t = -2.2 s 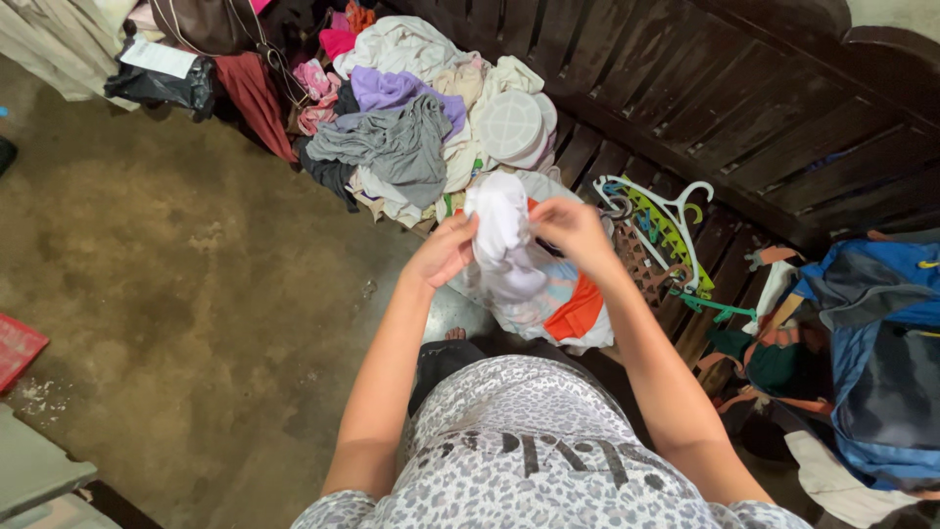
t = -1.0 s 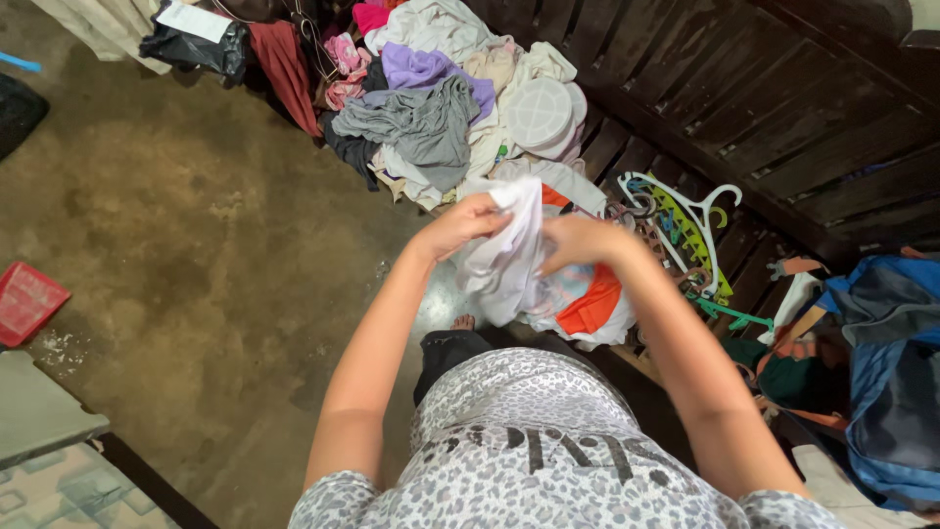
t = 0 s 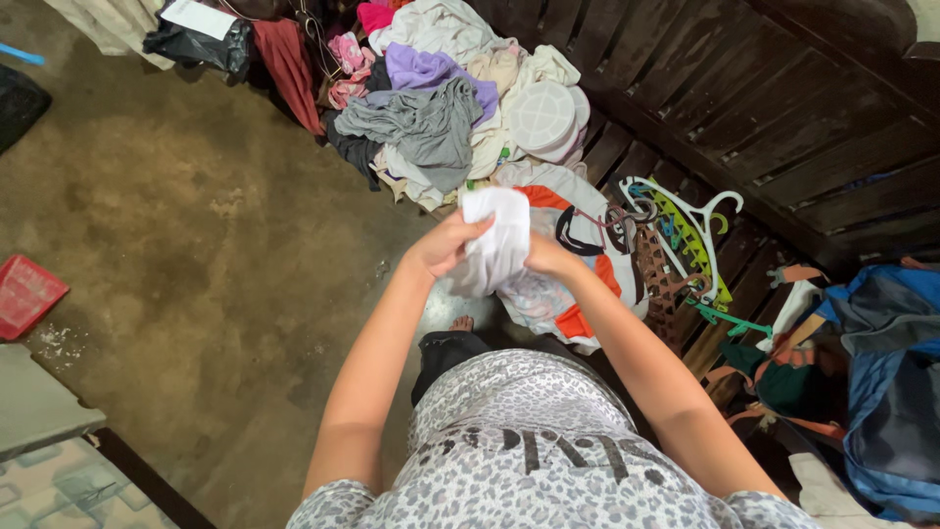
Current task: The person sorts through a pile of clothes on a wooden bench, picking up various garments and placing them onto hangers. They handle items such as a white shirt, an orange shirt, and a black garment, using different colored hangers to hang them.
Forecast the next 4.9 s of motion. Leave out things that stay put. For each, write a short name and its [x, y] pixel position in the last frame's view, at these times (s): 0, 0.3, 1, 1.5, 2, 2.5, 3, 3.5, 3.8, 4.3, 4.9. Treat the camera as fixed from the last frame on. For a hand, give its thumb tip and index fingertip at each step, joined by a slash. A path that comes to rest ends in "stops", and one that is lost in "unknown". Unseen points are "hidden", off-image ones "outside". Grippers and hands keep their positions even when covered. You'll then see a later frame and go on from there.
white shirt: [492, 240] [480, 209] [440, 213] [452, 209] [476, 233] [575, 257] [655, 234] [672, 222] [663, 216] [655, 214] [638, 237]
black plastic hanger: hidden hidden hidden hidden hidden hidden hidden hidden [689, 213] [723, 197] [781, 184]
left hand: [488, 219]/[501, 201] [452, 200]/[457, 185] [413, 185]/[408, 208] [386, 165]/[380, 155] [394, 197]/[399, 197] [570, 216]/[594, 189] [648, 225]/[639, 223] [671, 201]/[671, 197] [656, 207]/[658, 205] [645, 198]/[645, 197] [636, 204]/[635, 204]
right hand: [498, 238]/[485, 229] [554, 155]/[550, 145] [491, 243]/[496, 225] [535, 199]/[540, 183] [549, 256]/[547, 240] [634, 297]/[637, 280] [705, 287]/[707, 280] [704, 214]/[702, 201] [697, 208]/[704, 215] [731, 198]/[740, 197] [810, 231]/[823, 233]

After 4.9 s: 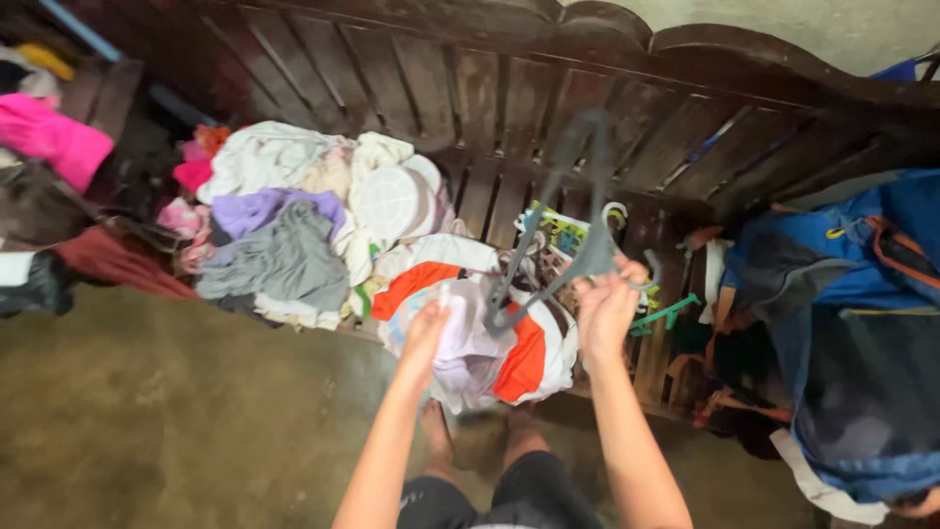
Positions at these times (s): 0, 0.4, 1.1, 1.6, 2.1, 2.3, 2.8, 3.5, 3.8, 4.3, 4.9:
white shirt: [467, 338] [421, 402] [323, 484] [330, 463] [312, 446] [292, 441] [247, 460] [229, 423] [252, 407] [309, 392] [349, 389]
black plastic hanger: [566, 235] [481, 252] [411, 220] [399, 291] [385, 289] [378, 289] [365, 317] [330, 294] [333, 285] [421, 246] [426, 343]
left hand: [447, 308]/[452, 302] [419, 380]/[405, 365] [273, 465]/[279, 465] [178, 503]/[158, 493] [183, 491]/[154, 512] [158, 486]/[127, 506] [110, 478]/[87, 494] outside outside [226, 446]/[230, 442] [312, 414]/[316, 412]
right hand: [613, 272]/[623, 270] [540, 349]/[546, 346] [464, 351]/[403, 399] [369, 362]/[389, 371] [342, 356]/[364, 360] [340, 340]/[359, 350] [276, 394]/[303, 386] [201, 405]/[219, 412] [215, 379]/[228, 380] [302, 355]/[313, 340] [367, 404]/[368, 392]

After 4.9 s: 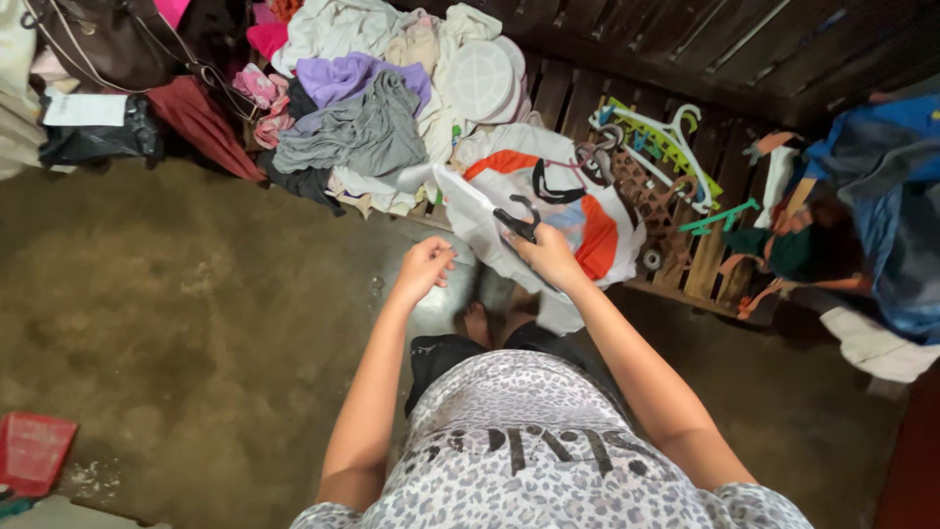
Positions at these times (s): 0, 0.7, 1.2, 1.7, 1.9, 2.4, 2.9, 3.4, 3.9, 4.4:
white shirt: [485, 232] [508, 211] stops
black plastic hanger: [519, 225] [559, 168] [574, 168] stops
black shirt: [301, 182] [301, 182] [301, 182] [301, 182] [301, 182] [301, 182] [301, 182] [307, 149] [329, 58] [326, 103]
purple garment: [357, 76] [357, 76] [357, 76] [357, 76] [342, 89] [379, 103] [391, 18] stops
gray garment: [357, 135] [357, 135] [357, 135] [344, 154] [351, 155] [355, 126] outside stops
left hand: [453, 251]/[453, 253] [434, 215]/[431, 211] [322, 184]/[310, 174] [299, 138]/[290, 148] [289, 129]/[299, 158] [329, 79]/[343, 85] [306, 105]/[262, 107] [301, 105]/[289, 102] [239, 44]/[210, 26] outside
right hand: [515, 235]/[512, 229] [519, 184]/[522, 167] [396, 175]/[395, 164] [346, 103]/[335, 68] [327, 91]/[322, 39] [366, 91]/[370, 97] [345, 90]/[339, 66] [325, 102]/[329, 102] outside [315, 22]/[313, 20]

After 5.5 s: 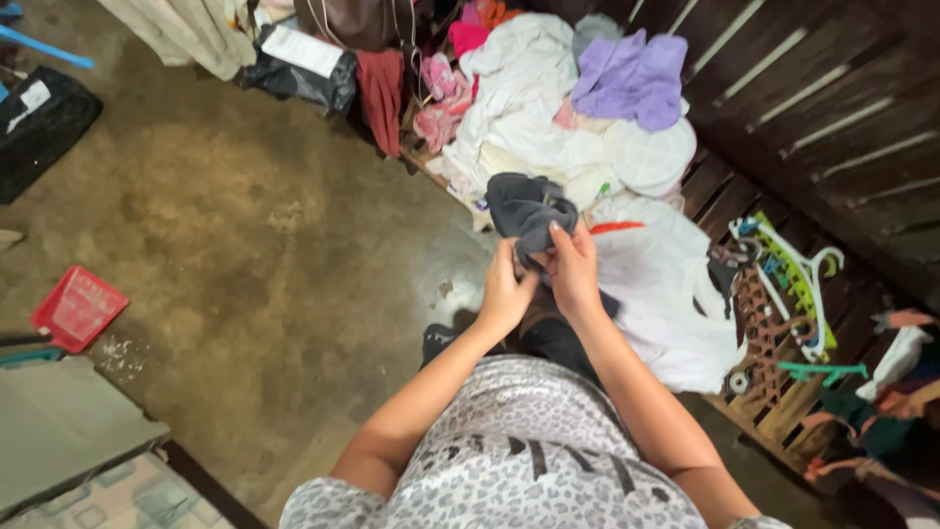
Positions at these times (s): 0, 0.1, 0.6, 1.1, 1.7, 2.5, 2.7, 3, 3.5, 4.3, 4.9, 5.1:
black shirt: [529, 213] [520, 225] [501, 261] [512, 319] [711, 316] outside outside [925, 250] [890, 236] outside outside outside
white plastic hanger: [801, 275] [801, 275] [801, 275] [801, 275] [801, 275] [801, 275] [795, 268] [778, 267] [814, 292] [824, 284] [932, 182] outside
left hand: [532, 271]/[523, 244] [515, 267]/[511, 245] [469, 262]/[463, 264] [485, 314]/[505, 287] [544, 250]/[567, 236] [767, 299]/[781, 278] [786, 273]/[792, 252] [758, 258]/[762, 239] [731, 247]/[728, 226] [838, 328]/[836, 332] [890, 285]/[875, 270] [908, 297]/[907, 274]
right hand: [555, 226]/[548, 217] [559, 238]/[555, 230] [559, 269]/[563, 256] [568, 295]/[557, 280] [683, 343]/[680, 306] [829, 338]/[835, 320] [836, 293]/[864, 279] [822, 283]/[857, 274] [900, 301]/[917, 294] outside outside outside

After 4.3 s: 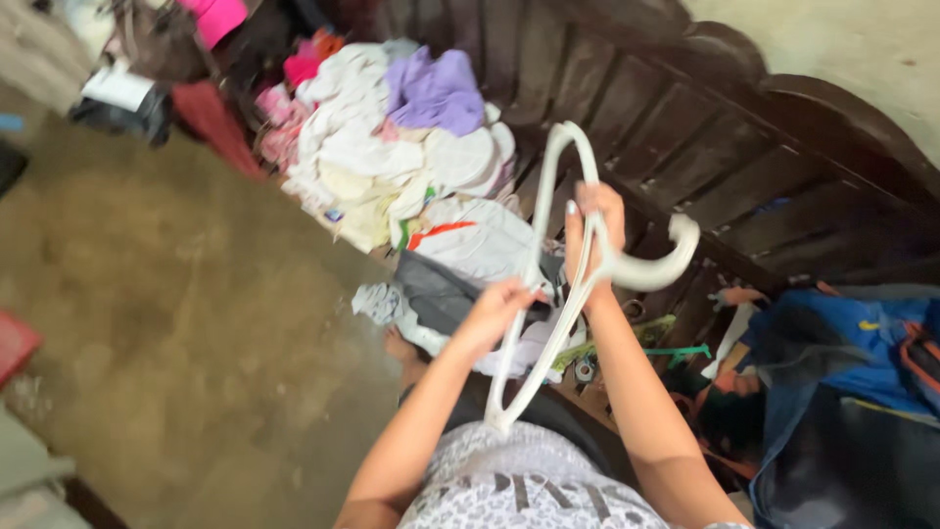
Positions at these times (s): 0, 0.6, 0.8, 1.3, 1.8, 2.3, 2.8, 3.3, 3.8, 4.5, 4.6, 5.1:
black shirt: [448, 294] [451, 278] [451, 300] [475, 302] [461, 301] [473, 306] [472, 307] [492, 280] [457, 302] [468, 293] [459, 290] [446, 278]
white plastic hanger: [573, 264] [620, 164] [693, 148] [713, 131] [716, 130] [721, 129] [651, 142] [591, 137] [630, 148] [623, 180] [644, 171] [506, 183]
left hand: [531, 293]/[540, 299] [484, 234]/[476, 222] [476, 239]/[469, 218] [461, 238]/[453, 217] [457, 232]/[447, 214] [458, 242]/[447, 222] [465, 225]/[451, 205] [390, 266]/[375, 250] [364, 266]/[354, 260] [441, 203]/[446, 214] [432, 201]/[442, 210] [369, 220]/[367, 210]
right hand: [579, 205]/[592, 201] [664, 167]/[625, 156] [767, 175]/[697, 179] [764, 153]/[689, 178] [758, 154]/[681, 183] [772, 159]/[691, 183] [636, 199]/[578, 224] [641, 183]/[612, 216] [683, 204]/[624, 201] [638, 229]/[568, 260] [669, 222]/[591, 250] [570, 222]/[549, 246]

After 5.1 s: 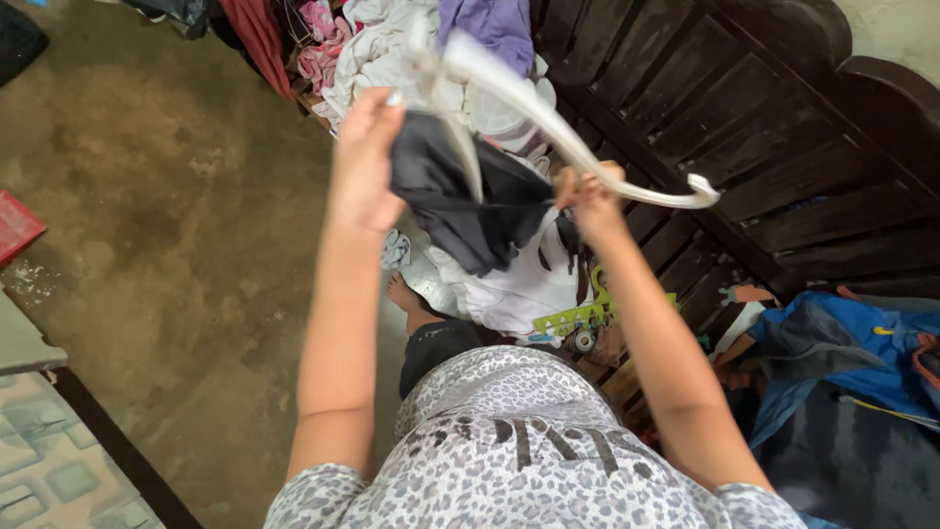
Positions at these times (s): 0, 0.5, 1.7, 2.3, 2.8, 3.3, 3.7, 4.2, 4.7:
black shirt: [467, 198] [513, 215] [487, 217] [491, 214] [487, 223] [381, 195] [400, 246] [458, 228] [487, 231]
white plastic hanger: [536, 132] [549, 135] [530, 183] [535, 179] [527, 177] [415, 182] [431, 188] [491, 196] [554, 192]
left hand: [407, 115]/[407, 104] [370, 131]/[411, 139] [380, 154]/[369, 152] [404, 161]/[377, 158] [409, 168]/[389, 160] [333, 181]/[320, 160] [353, 229]/[355, 224] [417, 234]/[415, 232] [415, 234]/[411, 232]
right hand: [603, 171]/[571, 195] [590, 174]/[603, 195] [563, 194]/[570, 191] [566, 187]/[577, 187] [545, 185]/[558, 198] [391, 206]/[384, 194] [421, 217]/[424, 213] [487, 213]/[478, 217] [534, 203]/[539, 198]

